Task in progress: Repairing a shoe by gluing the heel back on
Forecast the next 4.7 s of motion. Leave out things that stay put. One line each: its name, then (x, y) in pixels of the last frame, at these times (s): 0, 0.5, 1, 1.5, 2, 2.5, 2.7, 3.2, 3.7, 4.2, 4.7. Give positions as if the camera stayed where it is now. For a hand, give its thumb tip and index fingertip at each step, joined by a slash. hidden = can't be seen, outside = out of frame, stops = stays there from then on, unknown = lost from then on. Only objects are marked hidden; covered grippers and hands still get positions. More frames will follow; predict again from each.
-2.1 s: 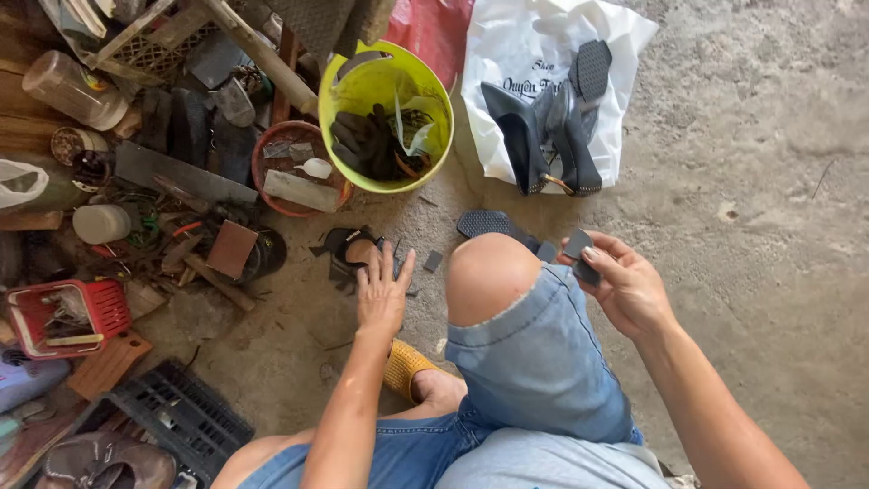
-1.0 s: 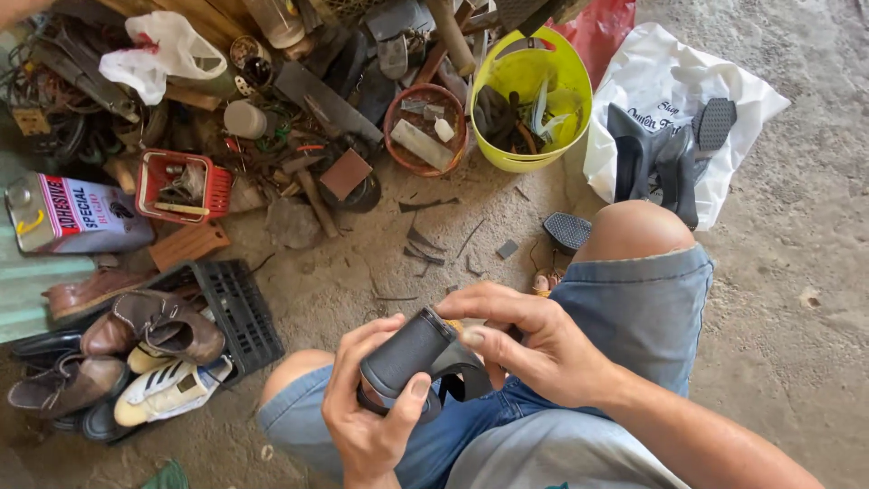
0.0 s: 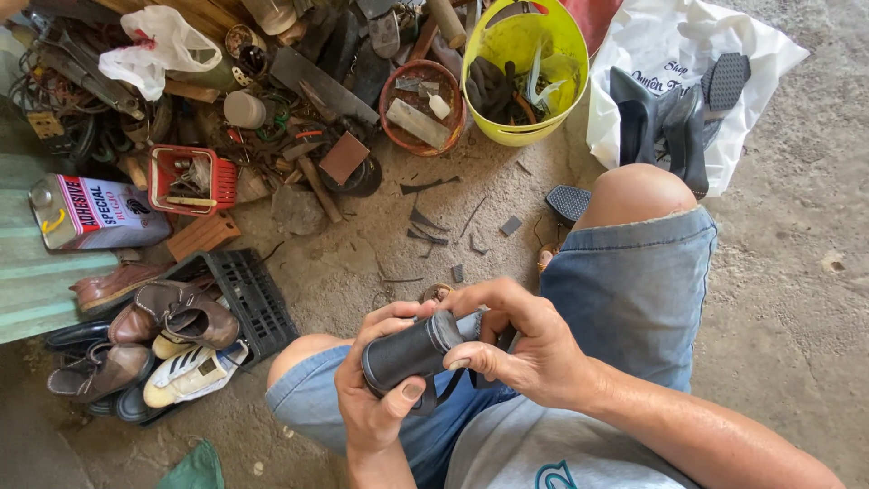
black block-heel sandal: (421, 356) (418, 355) (437, 355) (456, 359) (456, 374) (449, 343) (458, 332) (467, 342) (462, 346) (491, 347) (450, 345)
black rubber heel piece: (447, 330) (444, 328) (461, 295) (473, 292) (484, 314) (465, 277) (476, 267) (482, 275) (483, 282) (494, 291) (472, 283)
left hand: (418, 379)/(410, 328) (416, 375)/(408, 327) (427, 342)/(407, 310) (462, 371)/(419, 313) (499, 414)/(429, 344) (432, 307)/(411, 279) (450, 297)/(423, 269) (464, 333)/(431, 286) (474, 362)/(426, 302) (538, 376)/(473, 331) (444, 336)/(415, 291)
right hand: (451, 360)/(462, 315) (453, 363)/(457, 328) (487, 294)/(467, 298) (488, 316)/(483, 302) (502, 340)/(497, 320) (485, 301)/(464, 283) (479, 304)/(478, 270) (491, 297)/(489, 276) (499, 314)/(494, 288) (525, 304)/(505, 299) (492, 311)/(476, 293)

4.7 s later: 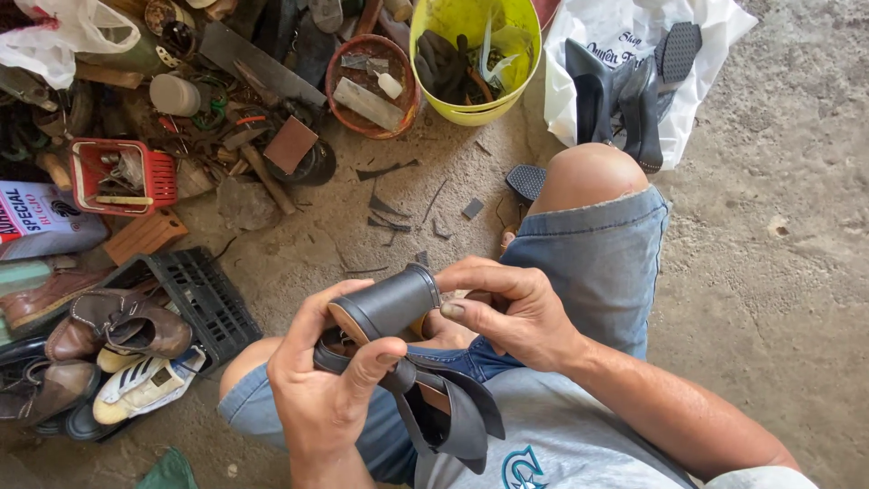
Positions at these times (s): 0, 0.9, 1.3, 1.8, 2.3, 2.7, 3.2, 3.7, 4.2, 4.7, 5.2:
black block-heel sandal: (407, 346) (415, 354) (423, 356) (540, 204) (546, 159) (572, 147) (657, 279) (766, 404) (838, 351) (816, 328) (687, 242)
black rubber heel piece: (428, 280) (436, 283) (449, 281) (542, 184) (580, 128) (576, 149) (532, 270) (633, 412) (766, 319) (763, 297) (645, 217)
small white glue bottle: (388, 84) (388, 84) (388, 84) (388, 84) (388, 84) (388, 90) (554, 176) (719, 363) (840, 241) (643, 171) (428, 217)
left hand: (396, 343)/(365, 293) (405, 348)/(374, 296) (422, 383)/(384, 300) (526, 213)/(515, 154) (399, 120)/(400, 117) (366, 84)/(372, 82) (520, 172)/(528, 157) (792, 398)/(750, 371) (698, 240)/(748, 171) (632, 205)/(631, 141) (409, 227)/(424, 192)
right hand: (450, 309)/(432, 290) (457, 304)/(442, 288) (468, 320)/(457, 286) (550, 213)/(554, 190) (570, 163)/(588, 89) (569, 172)/(579, 110) (534, 301)/(546, 233) (624, 443)/(653, 390) (760, 378)/(771, 279) (756, 338)/(779, 247) (621, 250)/(660, 174)

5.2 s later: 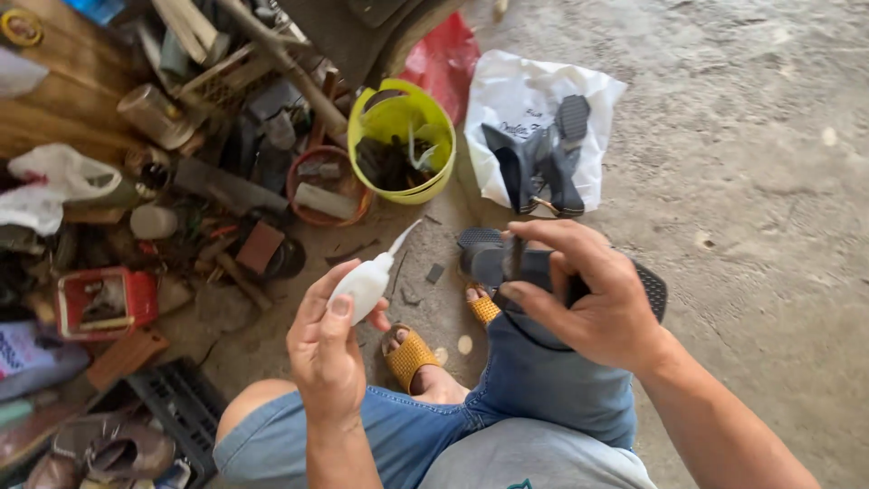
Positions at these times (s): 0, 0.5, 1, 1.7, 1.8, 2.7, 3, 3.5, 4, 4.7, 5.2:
black block-heel sandal: (550, 272) (531, 264) (534, 262) (548, 258) (548, 259) (544, 259) (545, 258) (544, 258) (543, 257) (539, 252) (521, 258)
black rubber heel piece: (516, 258) (525, 235) (506, 234) (494, 237) (494, 238) (488, 236) (491, 235) (488, 235) (488, 232) (493, 224) (490, 244)
small white glue bottle: (361, 288) (356, 300) (383, 299) (393, 293) (394, 294) (391, 291) (396, 291) (396, 291) (400, 287) (403, 281) (382, 247)
left hand: (344, 298)/(357, 268) (328, 302)/(357, 278) (386, 309)/(362, 278) (391, 296)/(377, 272) (393, 297)/(376, 272) (391, 295)/(374, 272) (397, 294)/(380, 272) (395, 294)/(380, 272) (399, 290)/(383, 268) (403, 284)/(387, 262) (382, 263)/(363, 237)
right hand: (508, 286)/(516, 226) (516, 267)/(534, 209) (498, 269)/(515, 206) (485, 270)/(505, 208) (484, 270)/(501, 208) (480, 270)/(495, 207) (483, 267)/(500, 206) (482, 268)/(498, 208) (480, 267)/(496, 204) (487, 255)/(501, 193) (482, 277)/(486, 213)

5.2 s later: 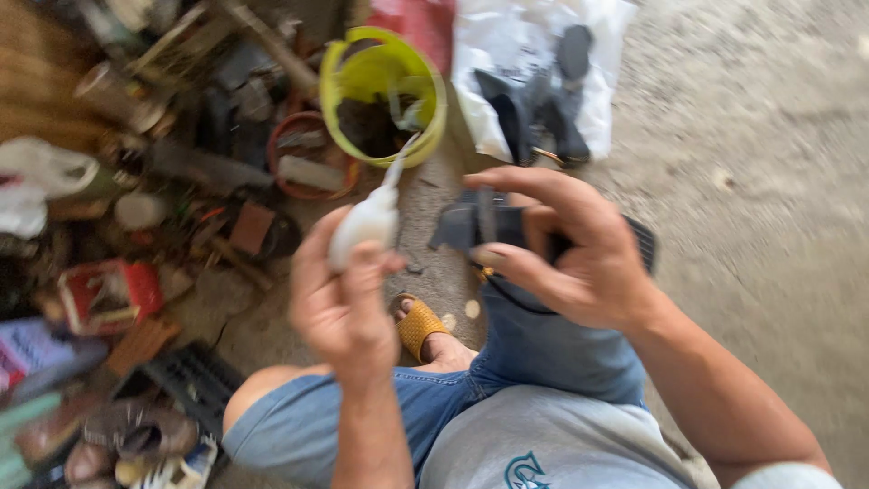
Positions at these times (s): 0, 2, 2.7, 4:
black block-heel sandal: (523, 231) (655, 264) (561, 255) (685, 285)
black rubber heel piece: (486, 217) hidden (513, 298) (561, 331)
small white glue bottle: (367, 228) (722, 271) (526, 242) (609, 280)
large scissors with black wrapped handles: hidden (239, 198) (160, 211) (468, 297)
left hand: (367, 247)/(345, 218) (269, 199)/(258, 223) (159, 232)/(165, 224) (389, 348)/(409, 272)
right hand: (479, 255)/(480, 181) (734, 277)/(720, 243) (527, 331)/(506, 259) (573, 358)/(554, 304)

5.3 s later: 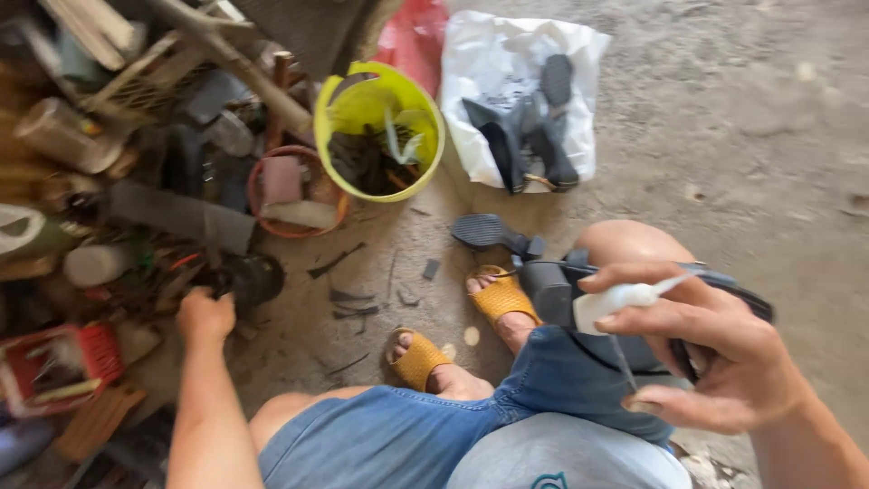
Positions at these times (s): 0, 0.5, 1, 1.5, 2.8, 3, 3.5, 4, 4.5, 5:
black block-heel sandal: (618, 299) (605, 332) (640, 314) (612, 300) (646, 294) (645, 294) (640, 292) (643, 290) (646, 289) (654, 288)
black rubber heel piece: (623, 364) (633, 355) (656, 307) (599, 283) (616, 281) (616, 281) (614, 278) (618, 276) (621, 274) (627, 274)
small white glue bottle: (614, 306) (606, 309) (466, 339) (448, 379) (465, 359) (465, 357) (467, 354) stops
left hand: (229, 296)/(217, 293) (564, 365)/(538, 272) (473, 363)/(450, 322) (458, 391)/(423, 367) (470, 367)/(440, 340) (469, 365)/(439, 339) (471, 363)/(442, 337) (476, 361)/(446, 334) (475, 365)/(442, 336) (474, 356)/(443, 328)
right hand: (634, 398)/(607, 321) (652, 399)/(607, 309) (662, 354)/(642, 269) (595, 328)/(597, 245) (616, 326)/(612, 242) (614, 326)/(613, 242) (612, 322)/(613, 241) (615, 322)/(616, 237) (619, 320)/(620, 236) (626, 319)/(627, 237)

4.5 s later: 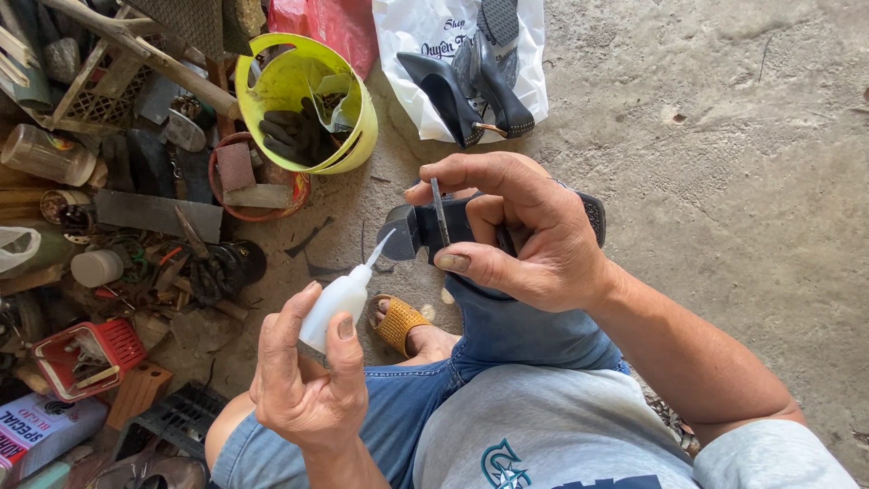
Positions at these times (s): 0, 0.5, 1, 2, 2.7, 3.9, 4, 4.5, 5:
black rubber heel piece: (440, 212) (444, 210) (450, 207) (450, 205) (453, 203) (461, 197) stops
small white glue bottle: (335, 308) (332, 303) (339, 297) (344, 292) (348, 291) (332, 301) (324, 307) (333, 297) (338, 322)
left hand: (339, 318)/(308, 294) (333, 309)/(305, 287) (342, 304)/(312, 281) (345, 302)/(319, 277) (350, 299)/(323, 276) (333, 311)/(308, 286) (324, 319)/(296, 294) (334, 304)/(307, 280) (338, 332)/(312, 310)
right hand: (445, 258)/(434, 173) (450, 257)/(438, 173) (452, 254)/(444, 169) (452, 251)/(444, 168) (455, 250)/(447, 164) (466, 245)/(455, 161) (466, 245)/(458, 158) stops

